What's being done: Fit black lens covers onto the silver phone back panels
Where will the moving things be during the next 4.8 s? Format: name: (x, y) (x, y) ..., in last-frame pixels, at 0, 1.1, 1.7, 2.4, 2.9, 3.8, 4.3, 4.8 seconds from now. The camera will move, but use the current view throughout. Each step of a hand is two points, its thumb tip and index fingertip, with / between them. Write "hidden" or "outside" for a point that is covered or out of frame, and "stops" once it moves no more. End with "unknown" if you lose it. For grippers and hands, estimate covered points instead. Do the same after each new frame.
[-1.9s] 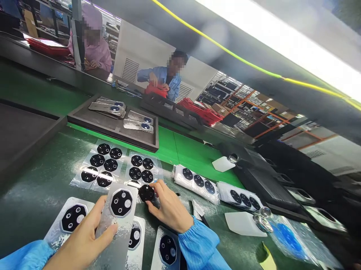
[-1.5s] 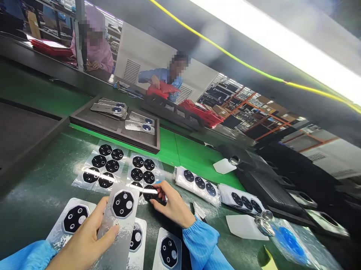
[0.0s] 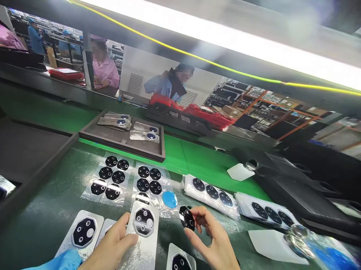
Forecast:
silver phone back panel: (140, 245) (139, 241) (141, 251) (142, 254) (142, 254) (141, 256) (140, 257) (139, 259)
black lens cover: (187, 218) (182, 220) (151, 230) (149, 231) (149, 231) (148, 232) (149, 233) (147, 235)
left hand: (141, 231)/(144, 212) (142, 228)/(146, 212) (142, 239)/(137, 214) (145, 241)/(137, 217) (142, 241)/(135, 217) (137, 234)/(133, 219) (138, 238)/(132, 219) (138, 234)/(133, 218)
right hand: (187, 225)/(191, 215) (183, 224)/(186, 215) (155, 242)/(158, 227) (153, 241)/(156, 225) (153, 243)/(155, 225) (149, 243)/(155, 227) (148, 243)/(155, 226) (145, 246)/(155, 230)

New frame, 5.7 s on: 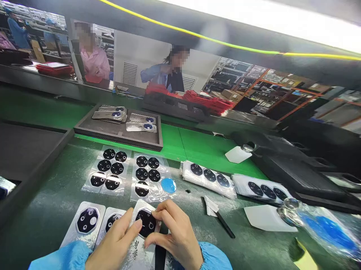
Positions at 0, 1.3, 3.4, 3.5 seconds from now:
silver phone back panel: (139, 245) (139, 243) (133, 261) (133, 260)
left hand: (140, 221)/(141, 206) (152, 226)/(154, 214) (141, 224)/(151, 226) (142, 225)/(150, 227)
right hand: (141, 236)/(155, 219) (158, 210)/(153, 207) (153, 214)/(148, 210) (153, 213)/(147, 211)

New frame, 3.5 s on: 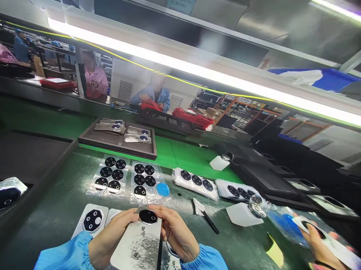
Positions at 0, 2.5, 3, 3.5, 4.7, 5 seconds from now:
silver phone back panel: (139, 242) (53, 229) outside (21, 190) stops
silver phone back panel: (88, 227) (88, 227) (88, 227) (88, 227) (88, 227) (77, 251)
black lens cover: (148, 216) (93, 206) (3, 196) hidden (10, 197) (10, 197)
left hand: (145, 216)/(151, 219) (57, 222)/(64, 217) outside (61, 207)/(66, 187) (83, 237)/(95, 210) (80, 238)/(91, 202)

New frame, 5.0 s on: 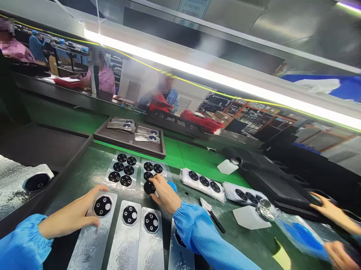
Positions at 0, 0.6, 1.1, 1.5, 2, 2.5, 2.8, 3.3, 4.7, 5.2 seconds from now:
silver phone back panel: (94, 232) (131, 238) (163, 226) (161, 221) (161, 221) (161, 221) (162, 222) (162, 225) (161, 227) (155, 231)
black lens cover: (149, 187) (161, 189) (187, 196) (184, 197) (182, 198) (181, 198) (171, 202) (166, 206) (166, 207) (164, 211)
left hand: (100, 220)/(108, 191) (135, 223)/(137, 204) (163, 214)/(164, 202) (163, 206)/(163, 197) (162, 207)/(163, 198) (163, 206)/(163, 197) (165, 208)/(164, 199) (163, 211)/(163, 201) (165, 208)/(164, 199) (161, 206)/(155, 197)
right hand: (154, 195)/(147, 182) (164, 195)/(162, 185) (188, 202)/(189, 193) (184, 202)/(186, 193) (183, 204)/(183, 193) (182, 203)/(183, 193) (175, 209)/(174, 196) (170, 215)/(168, 199) (168, 216)/(168, 199) (165, 214)/(168, 204)

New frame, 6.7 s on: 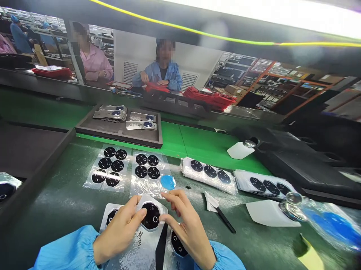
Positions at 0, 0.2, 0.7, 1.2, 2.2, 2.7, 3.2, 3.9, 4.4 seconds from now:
silver phone back panel: (142, 241) (141, 236) (139, 234) (140, 231) (55, 217) (13, 211) (1, 200) (12, 193) (12, 193)
silver phone back panel: (109, 223) (109, 223) (109, 223) (109, 223) (109, 223) (109, 223) (109, 223) (109, 223) (107, 246)
black lens cover: (149, 216) (148, 212) (147, 212) (150, 212) (38, 213) outside outside stops
left hand: (150, 207)/(151, 206) (147, 202)/(148, 206) (153, 222)/(150, 206) (153, 217)/(156, 200) unknown
right hand: (160, 214)/(160, 196) (160, 208)/(154, 200) (159, 210)/(155, 202) (154, 218)/(154, 199) unknown

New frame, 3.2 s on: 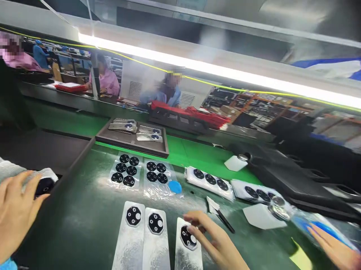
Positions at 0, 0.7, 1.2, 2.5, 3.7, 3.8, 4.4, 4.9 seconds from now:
silver phone back panel: (25, 195) (35, 190) (35, 190) (35, 190) (35, 190) (35, 190) hidden hidden
silver phone back panel: (129, 240) (129, 240) (131, 233) (165, 210) (164, 207) (165, 207) (166, 214) (166, 214)
black lens cover: (162, 178) (162, 178) (162, 177) (188, 194) (185, 195) (185, 196) (171, 201) (170, 202)
left hand: (47, 193)/(47, 174) (129, 240)/(131, 212) (122, 232)/(134, 210) (165, 204)/(166, 196) (165, 200)/(165, 193) (165, 199)/(165, 193) (168, 209)/(167, 200) (169, 208)/(168, 200)
right hand: (188, 225)/(183, 221) (161, 176)/(161, 172) (160, 174)/(160, 170) (191, 198)/(189, 185) (187, 199)/(186, 187) (187, 199)/(185, 188) (174, 206)/(174, 191) (173, 207)/(172, 192)

